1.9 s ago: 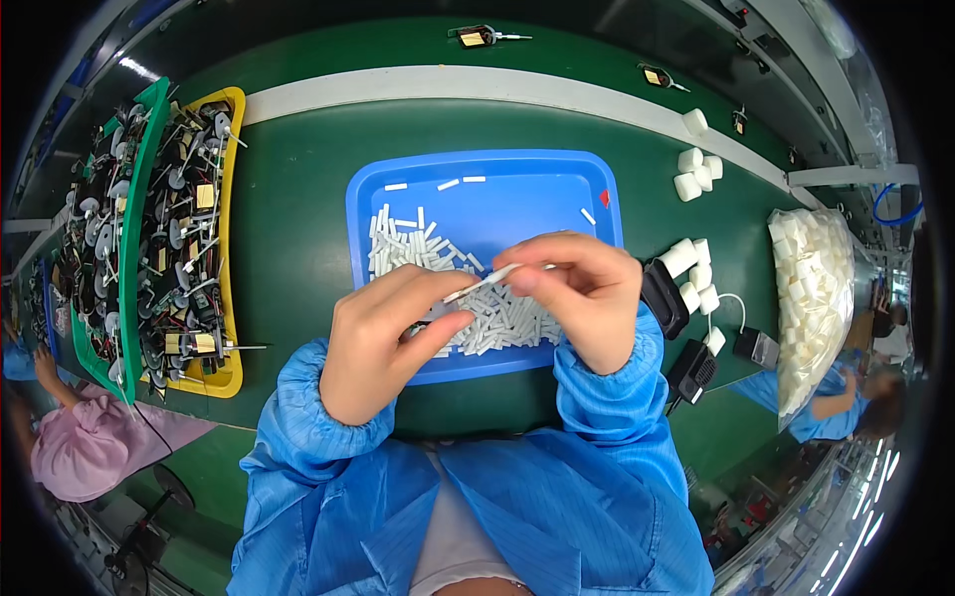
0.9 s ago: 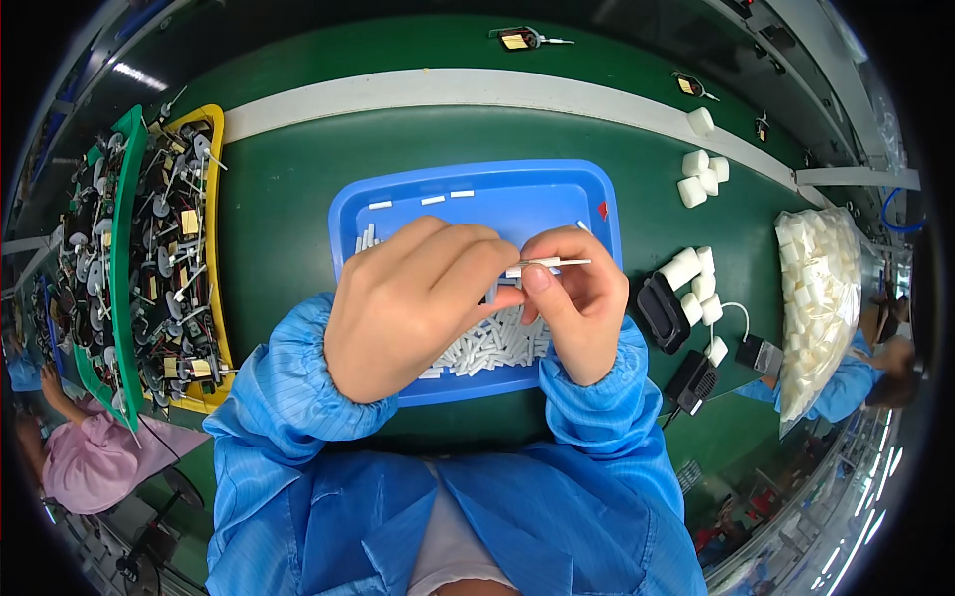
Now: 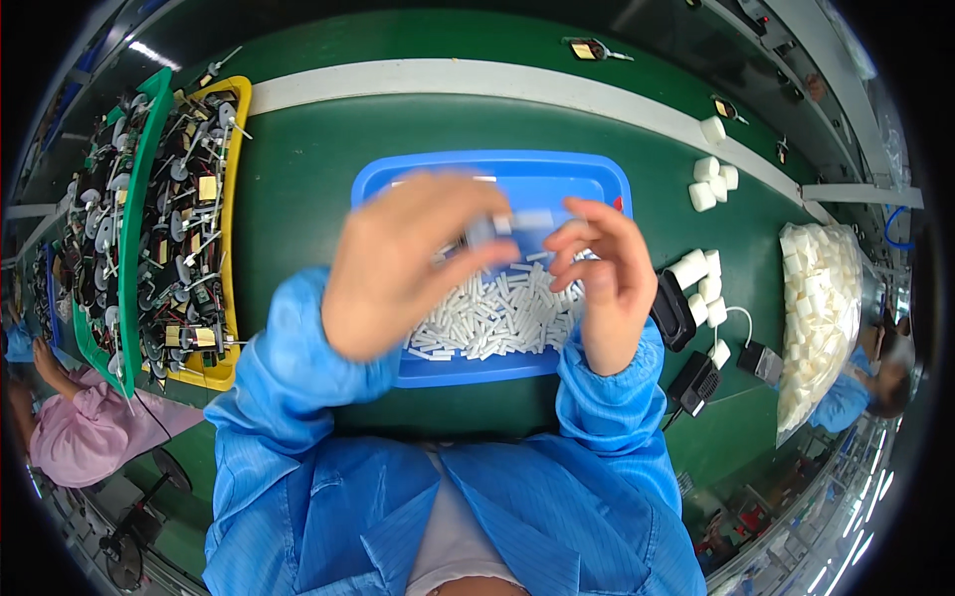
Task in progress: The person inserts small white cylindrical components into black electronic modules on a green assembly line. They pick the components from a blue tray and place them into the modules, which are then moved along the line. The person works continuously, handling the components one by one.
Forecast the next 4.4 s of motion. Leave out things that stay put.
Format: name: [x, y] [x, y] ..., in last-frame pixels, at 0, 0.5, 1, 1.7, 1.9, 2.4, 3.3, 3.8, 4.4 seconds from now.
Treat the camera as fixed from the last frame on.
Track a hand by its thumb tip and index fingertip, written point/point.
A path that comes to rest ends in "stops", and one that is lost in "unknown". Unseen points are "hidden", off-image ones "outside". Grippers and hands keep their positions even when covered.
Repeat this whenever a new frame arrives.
black module with shaft: [477, 232] [566, 43] stops
black module with shaft: [210, 72] [210, 72] [290, 19] [424, 347] [430, 353] [419, 375] [499, 282] [385, 14] [530, 55]
black module with shaft: hidden hidden hidden hidden hidden hidden hidden [259, 58] outside
small white tube: [530, 221] [416, 20] hidden hidden hidden hidden hidden hidden hidden
small white tube: hidden hidden hidden [520, 258] [514, 332] [459, 392] [530, 288] [424, 14] hidden
left hand: [495, 248]/[491, 209] [370, 0]/outside [301, 34]/[295, 22] [429, 376]/[436, 334] [428, 385]/[434, 345] [445, 409]/[424, 360] [505, 342]/[497, 308] [399, 10]/outside outside
right hand: [574, 253]/[566, 208] [531, 255]/[519, 250] [513, 246]/[507, 235] [522, 273]/[510, 245] [514, 344]/[510, 310] [466, 384]/[468, 372] [541, 297]/[544, 282] [562, 238]/[552, 227] [478, 196]/[458, 178]

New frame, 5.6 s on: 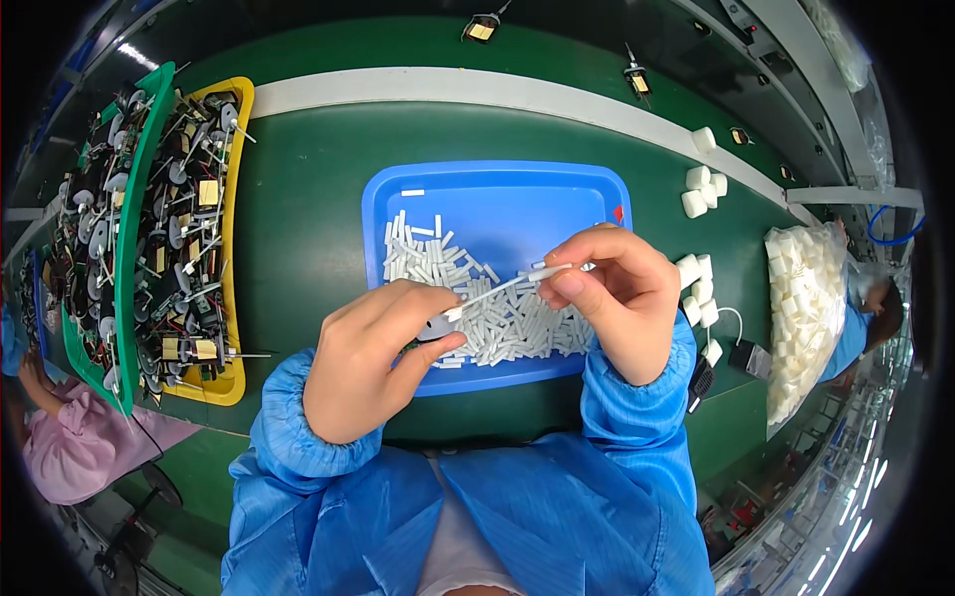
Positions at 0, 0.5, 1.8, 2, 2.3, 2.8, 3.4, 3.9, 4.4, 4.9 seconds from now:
black module with shaft: [436, 323] [462, 336] [480, 353] [480, 351] [503, 313] [599, 71] stops
black module with shaft: hidden hidden hidden hidden [240, 50] [240, 50] [334, 6] [461, 333] [464, 329] [483, 310]
small white tube: [548, 271] [501, 317] [530, 318] [530, 325] [543, 286] [437, 25] hidden hidden hidden hidden
small white tube: hidden hidden hidden hidden hidden hidden hidden [564, 278] [515, 306] [524, 298]
left hand: [452, 343]/[448, 305] [470, 348]/[470, 311] [490, 369]/[487, 331] [493, 367]/[492, 329] [503, 319]/[507, 279] [396, 18]/[398, 3] [350, 17]/[338, 6] [478, 341]/[487, 303] [492, 341]/[485, 292] [497, 327]/[497, 284]
right hand: [551, 281]/[547, 256] [499, 312]/[512, 307] [513, 333]/[515, 312] [527, 330]/[528, 314] [551, 291]/[560, 253] [567, 262]/[562, 249] [546, 274]/[535, 254] [586, 277]/[599, 242] [539, 305]/[536, 282] [535, 300]/[529, 286]

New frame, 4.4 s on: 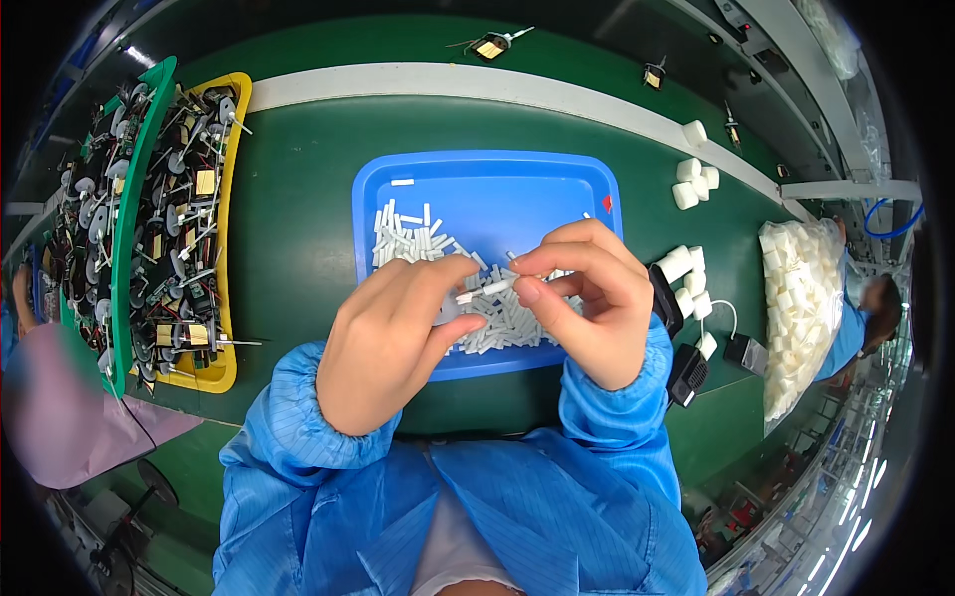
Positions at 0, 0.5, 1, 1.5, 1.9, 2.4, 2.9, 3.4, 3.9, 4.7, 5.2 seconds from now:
black module with shaft: [445, 307] [464, 296] [502, 267] [413, 31] [677, 71] stops
green tray of modules: [104, 221] [104, 221] [104, 221] [104, 221] [104, 221] [104, 221] [104, 221] [104, 221] [116, 221] [119, 208] [84, 264]
small white tube: [497, 286] [507, 280] [527, 251] [440, 24] hidden hidden hidden hidden hidden hidden hidden
left hand: [476, 322]/[467, 272] [481, 309]/[480, 265] [505, 265]/[511, 220] [425, 29]/[403, 13] [152, 187]/[153, 123] [77, 265]/[69, 235] [70, 257]/[60, 232] unknown
right hand: [522, 286]/[517, 261] [519, 282]/[512, 268] [529, 245]/[530, 221] [543, 256]/[537, 239] [528, 270]/[522, 259] [515, 295]/[507, 285] [512, 297]/[503, 287] [538, 278]/[533, 265] [592, 249]/[586, 237] [556, 257]/[552, 248] [546, 270]/[541, 260]

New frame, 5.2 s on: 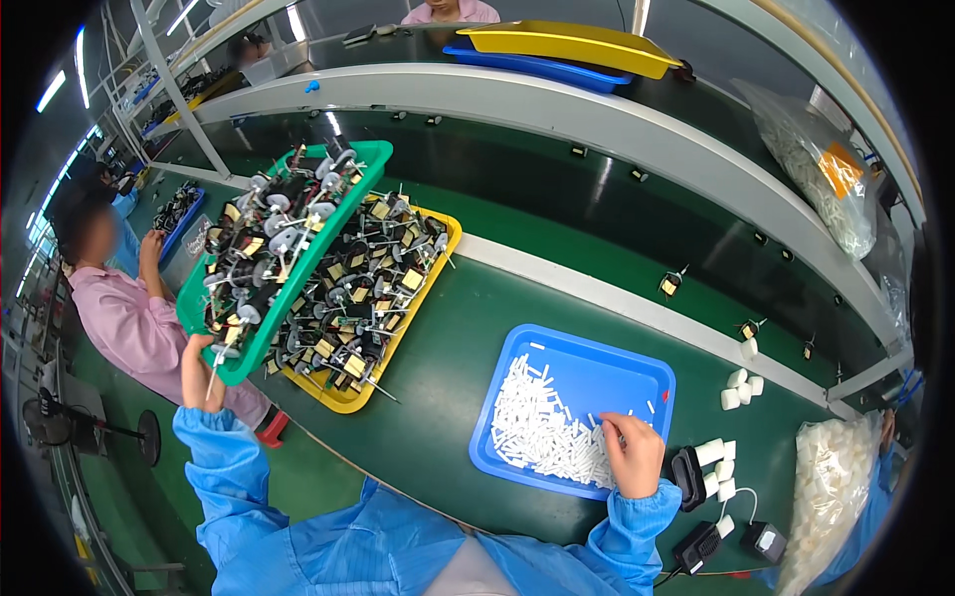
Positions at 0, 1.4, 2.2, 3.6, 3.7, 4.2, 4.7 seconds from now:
black module with shaft: hidden [345, 173] [351, 179] [488, 400] [468, 371] [473, 369] [525, 400]
green tray of modules: [276, 253] [351, 57] [332, 64] hidden hidden hidden hidden
left hand: [208, 335]/[214, 325] [303, 69]/[313, 74] [339, 186]/[354, 177] [449, 402]/[485, 386] [451, 387]/[476, 368] [474, 383]/[470, 356] [524, 433]/[528, 411]
right hand: [610, 427]/[609, 420] [599, 431]/[598, 424] [609, 430]/[608, 423] [593, 419]/[587, 403] [593, 418]/[588, 401] [587, 418]/[585, 401] [580, 401]/[583, 386]

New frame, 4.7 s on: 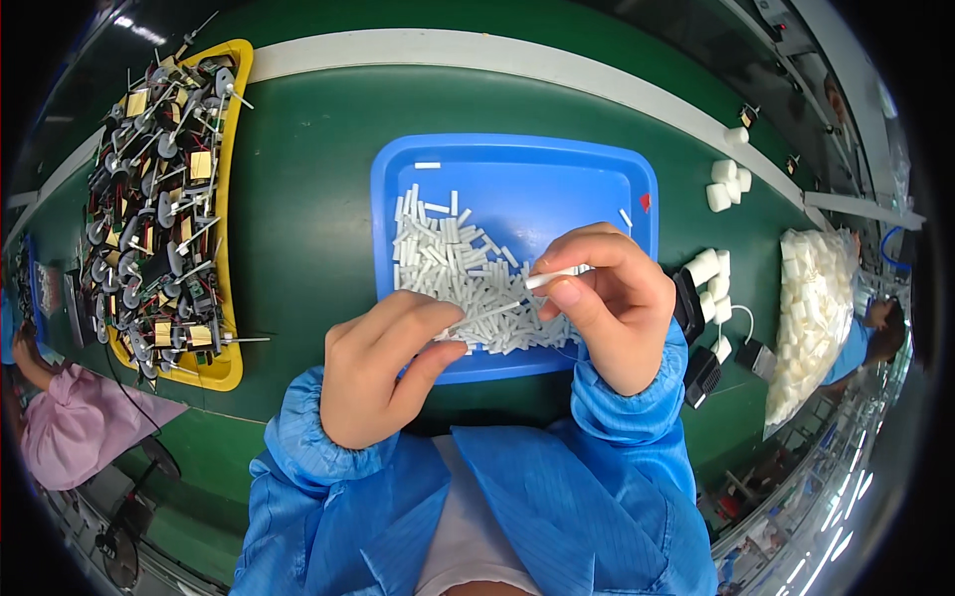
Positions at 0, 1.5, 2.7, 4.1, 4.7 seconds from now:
black module with shaft: [439, 334] [443, 8] [621, 33] stops
black module with shaft: hidden [239, 19] [531, 316] [552, 292] outside
small white tube: [546, 277] outside hidden hidden hidden
small white tube: hidden hidden [647, 301] [567, 288] outside
left hand: [458, 348]/[451, 316] outside [530, 325]/[546, 286] [540, 310]/[566, 250] outside
right hand: [541, 288]/[539, 259] [595, 247]/[595, 233] [655, 305]/[658, 277] [560, 282]/[572, 272] [612, 243]/[605, 226]

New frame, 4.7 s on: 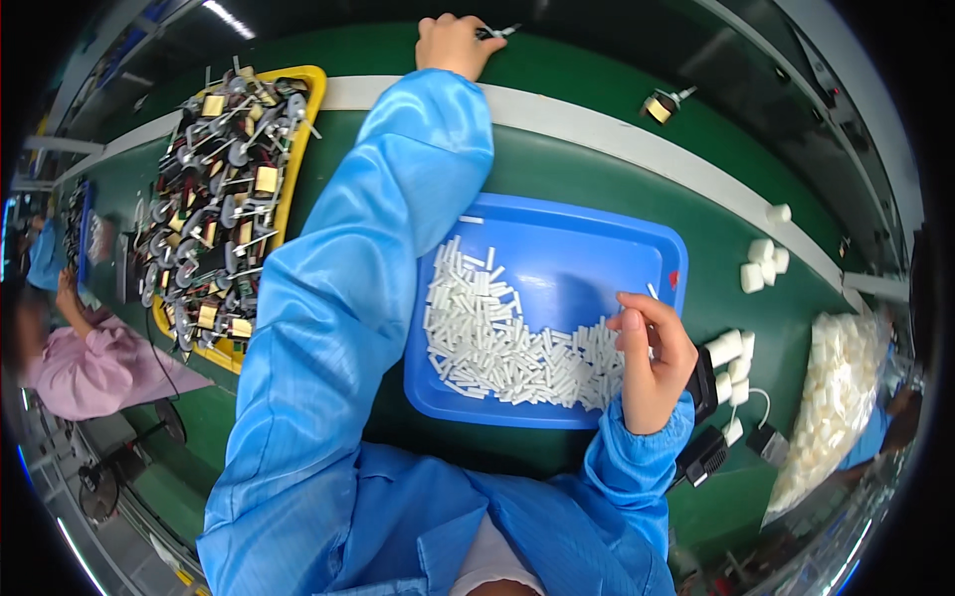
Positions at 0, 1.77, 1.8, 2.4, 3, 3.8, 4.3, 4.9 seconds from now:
black module with shaft: [480, 36] [571, 81] stops
black module with shaft: hidden [512, 325] [512, 322] [502, 310] [496, 356] [559, 351] [483, 38] [542, 114]
small white tube: hidden [632, 318] [626, 315] [583, 316] [556, 353] [561, 338] [510, 44] hidden
left hand: [498, 44]/[474, 24] [511, 341]/[517, 310] [512, 341]/[518, 309] [483, 329]/[495, 296] [488, 369]/[498, 336] [545, 353]/[570, 312] [496, 50]/[488, 31] [552, 431]/[587, 411]
right hand: [629, 316]/[625, 299] [605, 328]/[616, 306] [605, 325]/[616, 304] [592, 330]/[601, 308] [568, 363]/[574, 346] [571, 337]/[574, 325] [610, 337]/[621, 300] [580, 421]/[602, 413]

